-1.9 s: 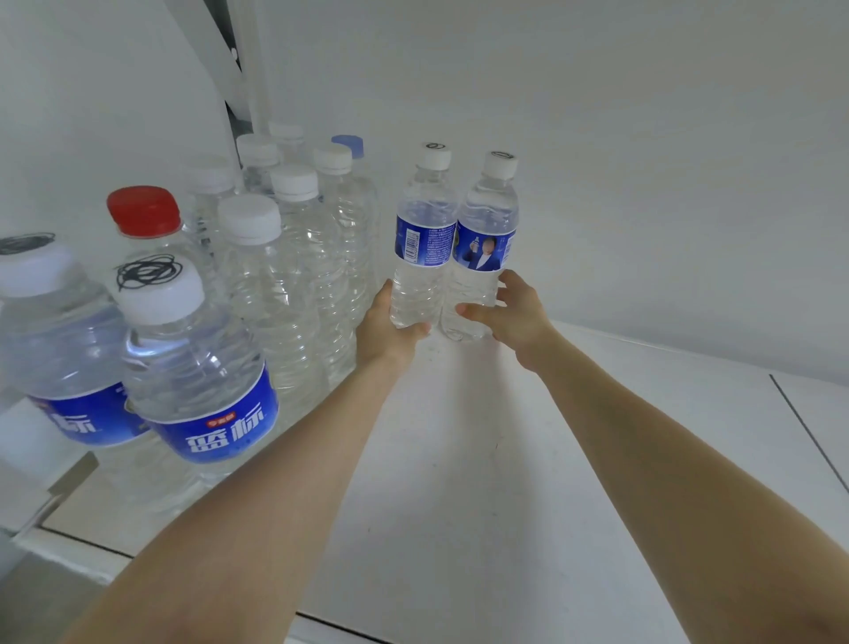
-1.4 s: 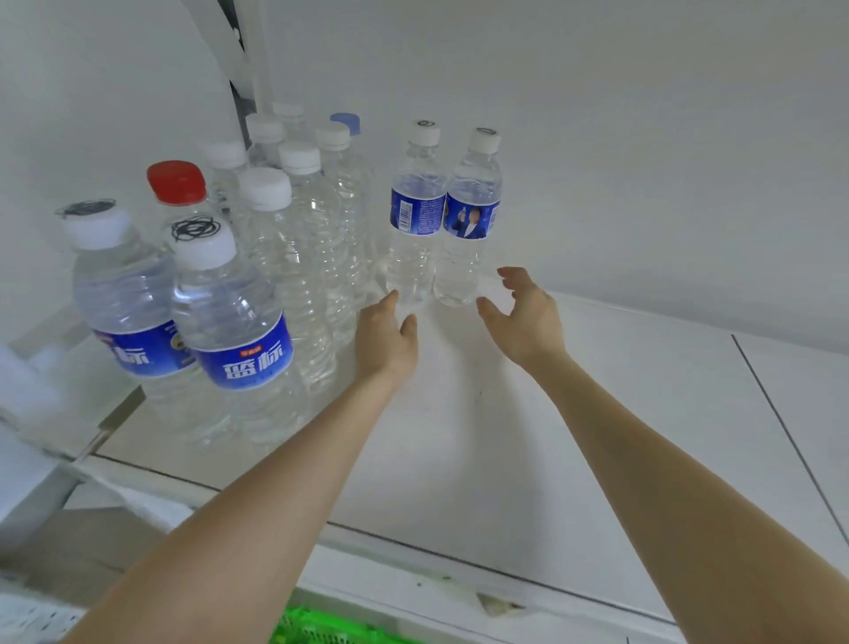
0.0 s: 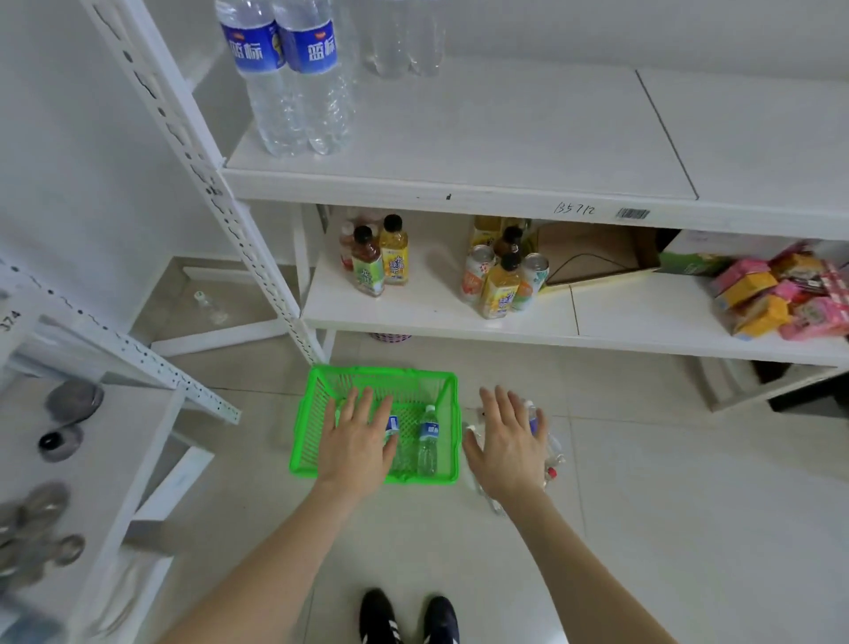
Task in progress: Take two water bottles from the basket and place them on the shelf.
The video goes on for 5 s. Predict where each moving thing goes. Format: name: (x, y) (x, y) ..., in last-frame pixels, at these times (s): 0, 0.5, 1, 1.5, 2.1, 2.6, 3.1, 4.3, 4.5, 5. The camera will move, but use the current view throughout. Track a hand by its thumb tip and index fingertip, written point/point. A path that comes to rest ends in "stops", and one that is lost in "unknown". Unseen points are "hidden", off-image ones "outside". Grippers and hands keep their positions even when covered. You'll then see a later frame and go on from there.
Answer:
blue-label water bottle with barcode: hidden (360, 435) (360, 435) (360, 435) (360, 435) (367, 438) (357, 436) (337, 435) (337, 444) (386, 403)
blue-label water bottle with portrait: (391, 430) (391, 430) (391, 430) (391, 430) (391, 430) (393, 434) (401, 431) (408, 420) (417, 421) (475, 375)
left hand: (388, 454)/(380, 414) (386, 507)/(375, 467) (349, 449)/(345, 423) (354, 445)/(349, 428) (368, 444)/(351, 430) (372, 448)/(364, 440) (364, 444)/(362, 439) (350, 445)/(337, 436) (351, 458)/(337, 444) (411, 423)/(389, 399)
right hand: (468, 430)/(485, 403) (462, 496)/(476, 461) (396, 441)/(412, 413) (385, 436)/(399, 416) (384, 440)/(401, 430) (385, 440)/(399, 433) (391, 435)/(402, 431) (395, 429)/(408, 416) (400, 430)/(419, 414) (454, 390)/(471, 363)

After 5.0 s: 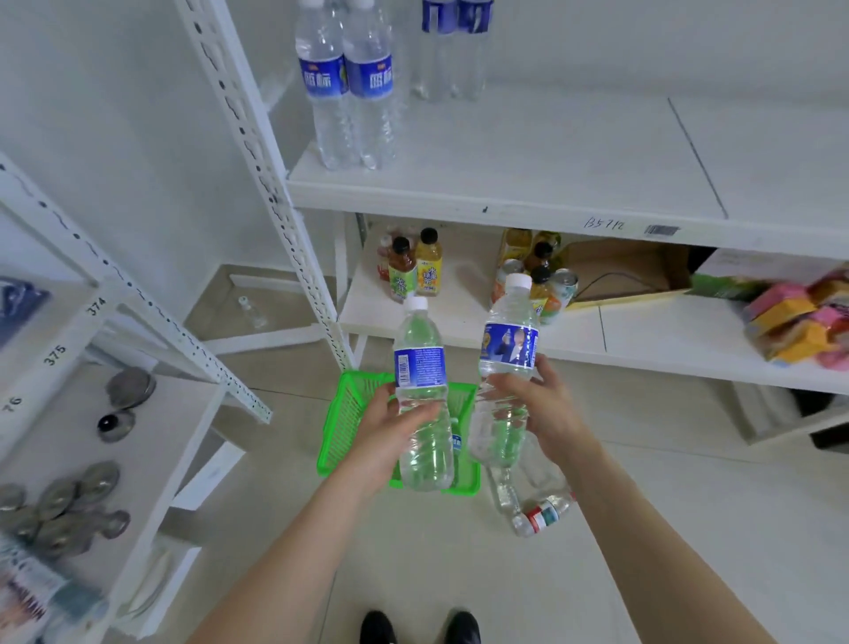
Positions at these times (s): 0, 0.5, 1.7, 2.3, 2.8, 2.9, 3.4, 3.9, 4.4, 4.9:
blue-label water bottle with barcode: (422, 392) (461, 260) (440, 60) (434, 58) (437, 61) (435, 58) (437, 47) (436, 46) (437, 39) (437, 39)
blue-label water bottle with portrait: (505, 369) (563, 245) (499, 52) (487, 55) (485, 57) (484, 54) (476, 44) stops
left hand: (445, 409)/(424, 389) (488, 287)/(457, 253) (456, 95)/(427, 68) (450, 99)/(425, 73) (447, 120)/(423, 100) (446, 114)/(421, 96) (444, 107)/(421, 85) (440, 107)/(416, 80) (438, 115)/(420, 96) (453, 181)/(440, 153)
right hand: (486, 381)/(502, 359) (547, 264)/(553, 236) (485, 78)/(502, 49) (471, 90)/(492, 53) (469, 101)/(490, 68) (467, 99)/(486, 68) (462, 86)/(478, 60) (461, 84)/(478, 57) (481, 87)/(497, 68) (505, 158)/(516, 128)

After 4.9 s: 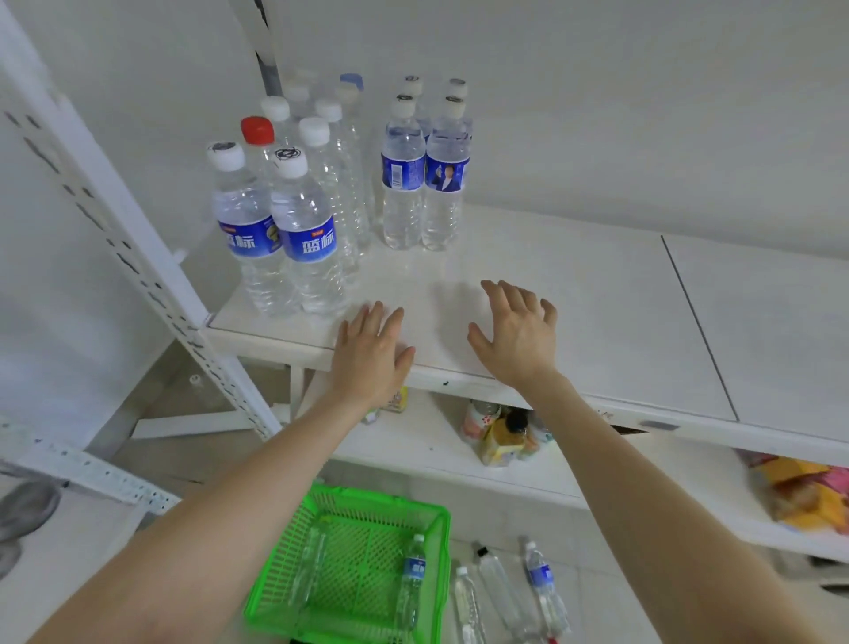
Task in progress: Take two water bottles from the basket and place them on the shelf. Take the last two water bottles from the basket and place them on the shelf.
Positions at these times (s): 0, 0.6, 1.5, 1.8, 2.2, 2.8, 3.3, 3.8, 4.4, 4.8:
blue-label water bottle with white lettering: (411, 579) (411, 579) (411, 579) (411, 579) (411, 579) (411, 579) (410, 576) (401, 579) (393, 584) (388, 598)
left hand: (409, 345)/(396, 306) (355, 539)/(350, 476) outside/(304, 635) (310, 633)/(311, 577) (330, 593)/(329, 556) (328, 582)/(316, 552) (331, 572)/(314, 553) (333, 573)/(319, 566) (330, 578)/(313, 566) (324, 596)/(301, 580)
right hand: (472, 325)/(488, 287) (438, 528)/(464, 474) outside/(435, 640) (391, 639)/(413, 590) (390, 590)/(408, 556) (391, 588)/(417, 565) (397, 577)/(424, 563) (390, 573)/(408, 569) (379, 577)/(400, 571) (371, 591)/(393, 582)

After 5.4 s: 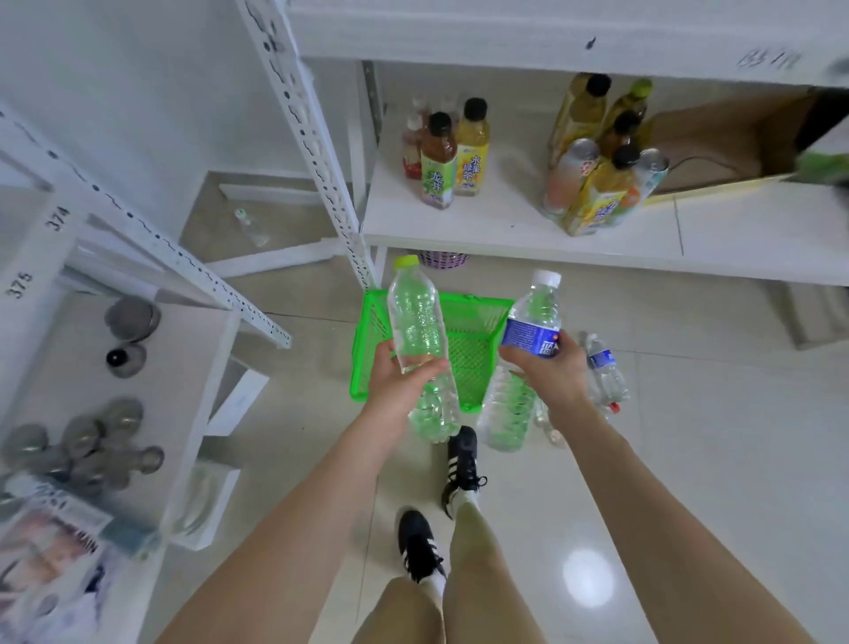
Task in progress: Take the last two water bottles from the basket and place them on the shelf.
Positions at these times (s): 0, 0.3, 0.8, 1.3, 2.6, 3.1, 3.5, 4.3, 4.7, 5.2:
clear bottle with green cap: (422, 348) (443, 356) (664, 194) outside outside outside outside outside stops
blue-label water bottle with white lettering: (523, 359) (580, 346) (794, 204) outside outside outside outside outside stops
left hand: (449, 360)/(415, 342) (471, 363)/(427, 333) (641, 261)/(569, 187) outside outside outside outside outside outside (549, 164)/(526, 103)
right hand: (499, 353)/(520, 340) (549, 344)/(576, 317) (755, 217)/(775, 137) outside outside outside outside outside outside (644, 131)/(663, 84)

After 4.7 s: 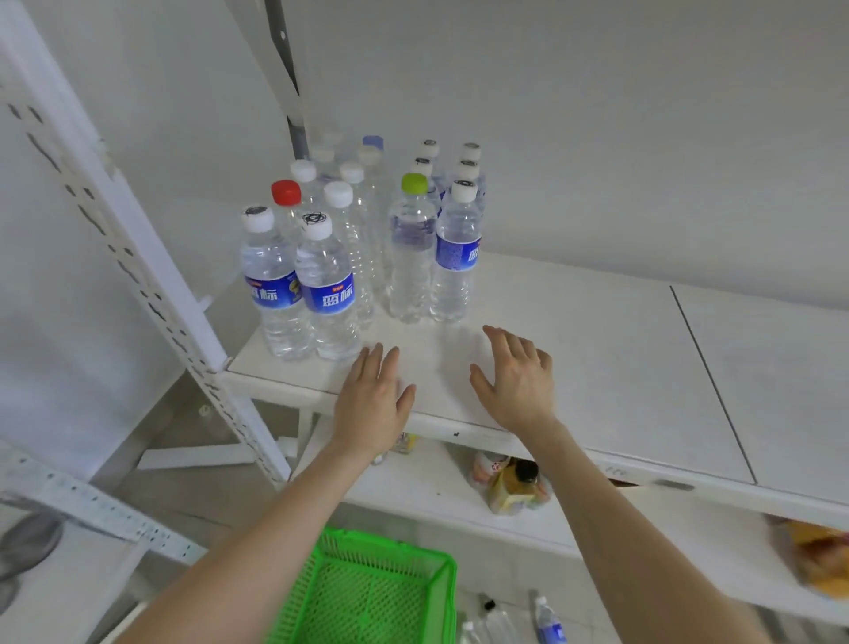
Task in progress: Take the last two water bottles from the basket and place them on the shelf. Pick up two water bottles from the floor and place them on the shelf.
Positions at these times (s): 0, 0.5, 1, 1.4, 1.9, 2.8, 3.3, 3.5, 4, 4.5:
clear bottle with black cap: (499, 624) (499, 624) (499, 624) (499, 624) (499, 624) (499, 624) (499, 624) (499, 624) outside (537, 642)
left hand: (408, 385)/(388, 357) (393, 569)/(384, 501) outside outside outside outside outside outside outside outside
right hand: (475, 365)/(489, 337) (477, 554)/(500, 503) outside outside outside outside/(570, 640) outside/(522, 636) outside/(517, 635) outside/(515, 629) outside/(540, 625)

